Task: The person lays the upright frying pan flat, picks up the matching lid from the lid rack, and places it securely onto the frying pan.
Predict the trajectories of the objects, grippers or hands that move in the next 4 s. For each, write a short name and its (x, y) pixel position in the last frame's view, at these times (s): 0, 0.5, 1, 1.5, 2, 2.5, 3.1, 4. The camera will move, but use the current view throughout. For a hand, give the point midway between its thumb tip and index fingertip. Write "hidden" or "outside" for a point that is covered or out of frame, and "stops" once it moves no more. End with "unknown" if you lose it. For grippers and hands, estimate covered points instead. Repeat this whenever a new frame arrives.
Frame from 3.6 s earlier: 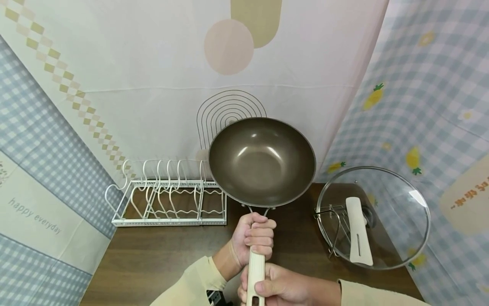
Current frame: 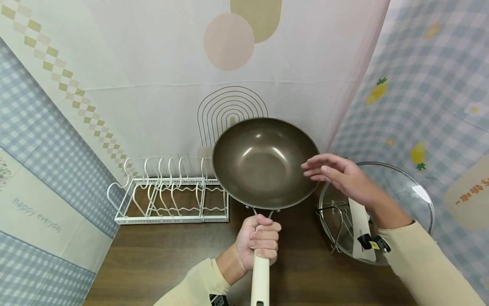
dark frying pan with cream handle: (266, 167) (267, 166) (268, 166) (268, 167) (270, 167) (269, 168) (273, 169) (277, 167)
right hand: (315, 166) (317, 153) (320, 143) (315, 139) (313, 140) (313, 142) (318, 143) (326, 146)

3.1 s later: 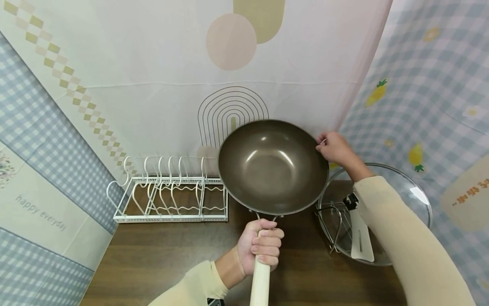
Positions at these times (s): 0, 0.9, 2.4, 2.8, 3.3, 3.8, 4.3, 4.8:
dark frying pan with cream handle: (273, 170) (277, 168) (281, 179) (281, 184) (279, 187) (278, 191) (276, 194) (272, 200)
left hand: (270, 229) (267, 229) (257, 238) (252, 242) (245, 243) (241, 242) (236, 240) (232, 244)
right hand: (318, 145) (326, 147) (332, 169) (331, 176) (329, 183) (329, 191) (326, 198) (322, 207)

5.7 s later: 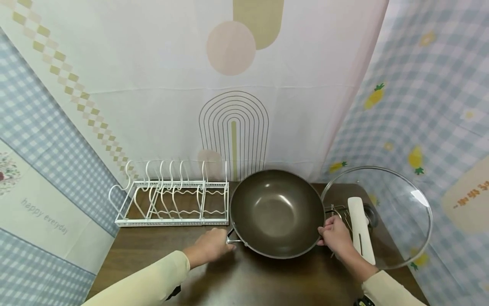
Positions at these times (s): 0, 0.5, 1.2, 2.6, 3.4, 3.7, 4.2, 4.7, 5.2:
dark frying pan with cream handle: (275, 215) (276, 216) (274, 220) (272, 225) stops
left hand: (231, 248) (230, 242) (227, 239) (225, 242) (225, 242) (227, 236) (231, 224) (244, 218) (255, 214)
right hand: (323, 227) (322, 231) (319, 238) (315, 245) (316, 246) (319, 242) (319, 235) (321, 231) (325, 226)

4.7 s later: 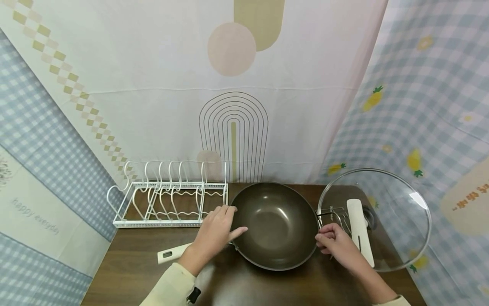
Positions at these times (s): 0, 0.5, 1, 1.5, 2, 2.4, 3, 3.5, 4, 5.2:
left hand: (243, 219) (254, 215) (267, 216) (278, 219) (288, 222) (296, 223) (312, 223) (325, 223) (330, 224) (342, 230)
right hand: (320, 233) (324, 227) (333, 223) (349, 223) (361, 225) (370, 227) (375, 230) (374, 234) (371, 235) (369, 235)

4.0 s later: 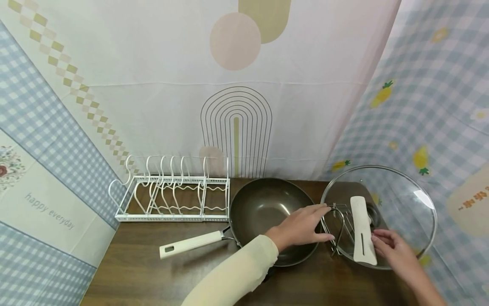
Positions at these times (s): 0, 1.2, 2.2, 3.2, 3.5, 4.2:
left hand: (333, 221) (345, 228) (349, 231) (347, 232) unknown
right hand: (375, 233) (372, 233) (370, 232) (360, 231) (357, 229) (353, 228)

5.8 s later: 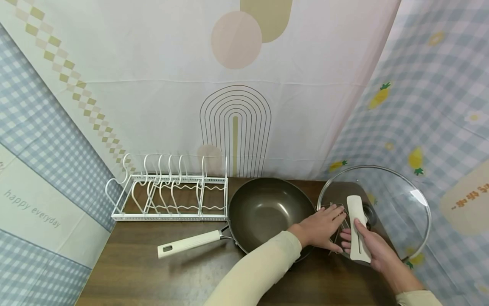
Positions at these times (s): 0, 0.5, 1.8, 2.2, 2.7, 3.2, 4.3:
glass lid with cream handle: (373, 216) (373, 216) (373, 216) (374, 216) (379, 215) (381, 215) (390, 212)
left hand: (345, 232) (345, 232) (345, 232) (345, 231) (346, 231) (350, 230) (350, 223)
right hand: (347, 225) (349, 224) (351, 226) (351, 227) (355, 228) (356, 229) (365, 230)

